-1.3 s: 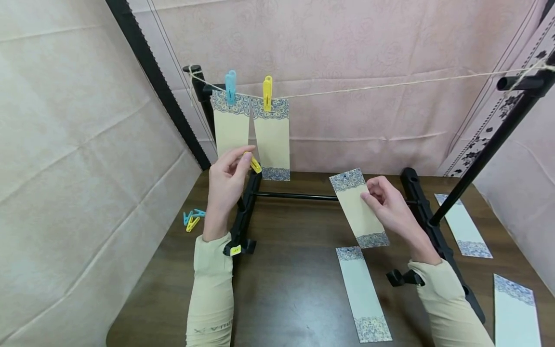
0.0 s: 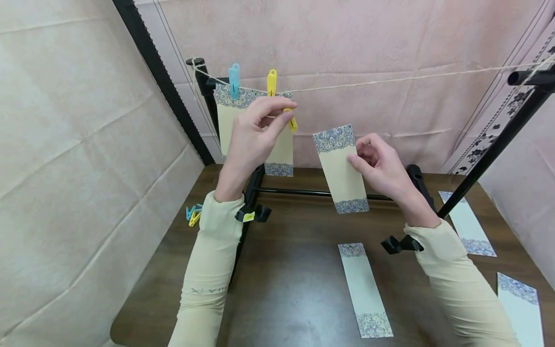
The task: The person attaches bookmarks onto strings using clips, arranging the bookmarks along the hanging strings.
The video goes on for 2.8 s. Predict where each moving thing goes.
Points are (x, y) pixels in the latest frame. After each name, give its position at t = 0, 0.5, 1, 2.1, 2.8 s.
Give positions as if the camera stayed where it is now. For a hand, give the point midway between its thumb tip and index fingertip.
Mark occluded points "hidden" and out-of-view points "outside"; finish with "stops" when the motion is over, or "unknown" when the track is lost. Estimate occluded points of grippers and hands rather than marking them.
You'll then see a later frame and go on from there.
cream bookmark with patterned ends: (342, 170) (335, 159) (325, 146) (317, 135) (317, 135)
yellow clothespin: (291, 120) (304, 103) (306, 85) (314, 76) (315, 88)
left hand: (293, 111) (306, 88) (306, 68) (315, 59) (317, 73)
right hand: (350, 154) (345, 144) (336, 131) (328, 120) (329, 120)

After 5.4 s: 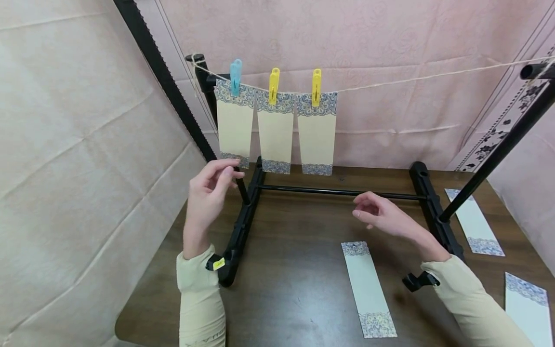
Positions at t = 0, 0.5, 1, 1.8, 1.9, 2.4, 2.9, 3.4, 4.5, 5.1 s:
light blue bookmark with patterned ends: (368, 288) (368, 288) (368, 288) (369, 290) (369, 290) (364, 295) (363, 293) (358, 297) (359, 268) (360, 265)
yellow clothespin: hidden (197, 218) (197, 218) (197, 218) (197, 218) (199, 217) (200, 214) (202, 214) hidden (196, 195)
left hand: (233, 166) (196, 169) (189, 181) (190, 200) (192, 203) (195, 208) (199, 213) (201, 215) (195, 204) (195, 189)
right hand: (352, 209) (356, 228) (354, 241) (354, 254) (355, 254) (357, 255) (354, 260) (355, 261) (352, 229) (356, 222)

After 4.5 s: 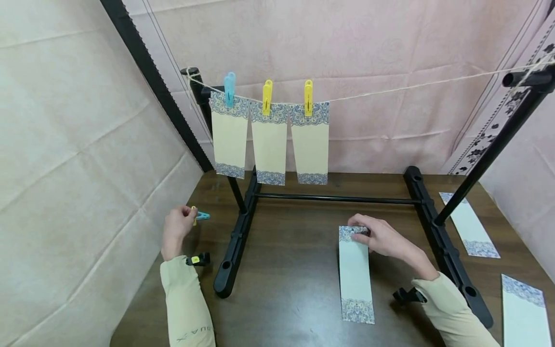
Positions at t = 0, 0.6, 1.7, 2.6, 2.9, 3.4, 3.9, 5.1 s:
light blue bookmark with patterned ends: (356, 274) (357, 270) (361, 257) (366, 242) (363, 233) (363, 215) (366, 200) (356, 162)
yellow clothespin: hidden (193, 204) (225, 188) (255, 162) (272, 154) (299, 136) (312, 115) (349, 81)
left hand: (192, 213) (192, 197) (221, 180) (254, 158) (273, 153) (301, 133) (318, 109) (351, 68)
right hand: (348, 234) (352, 227) (360, 216) (364, 200) (364, 190) (365, 170) (369, 153) (365, 115)

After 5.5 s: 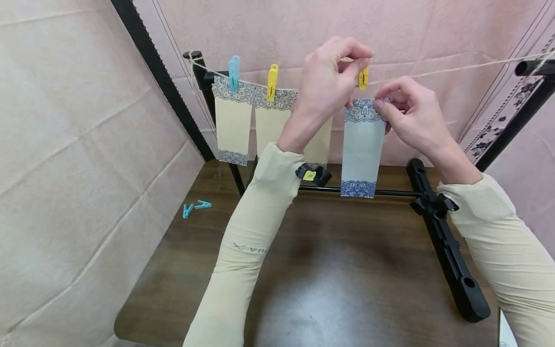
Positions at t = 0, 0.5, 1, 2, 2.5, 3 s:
light blue bookmark with patterned ends: (362, 149) (359, 146) (360, 139) (353, 136) stops
left hand: (367, 59) (367, 67) (367, 68) (354, 79) (312, 126) (268, 155)
right hand: (375, 100) (372, 95) (373, 87) (394, 104) (410, 142) (437, 171)

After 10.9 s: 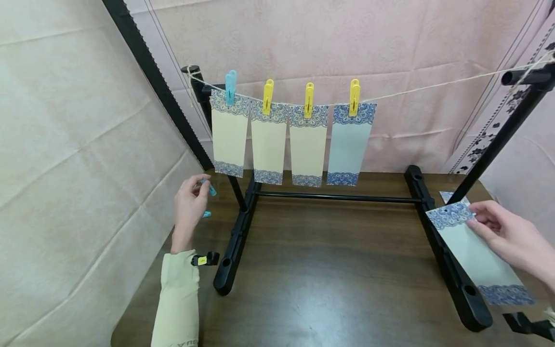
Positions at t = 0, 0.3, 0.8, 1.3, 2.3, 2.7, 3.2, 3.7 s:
light blue bookmark with patterned ends: (477, 254) (457, 240) (433, 217) (419, 204) (406, 181) (404, 168) (402, 156) (403, 150)
blue clothespin: (209, 187) (216, 183) (227, 176) (243, 167) (304, 128) (328, 108) (366, 98) (395, 88)
left hand: (207, 179) (213, 175) (226, 168) (241, 157) (307, 117) (333, 104) (370, 86) (397, 75)
right hand: (464, 216) (449, 205) (432, 188) (425, 177) (419, 155) (419, 143) (418, 130) (419, 123)

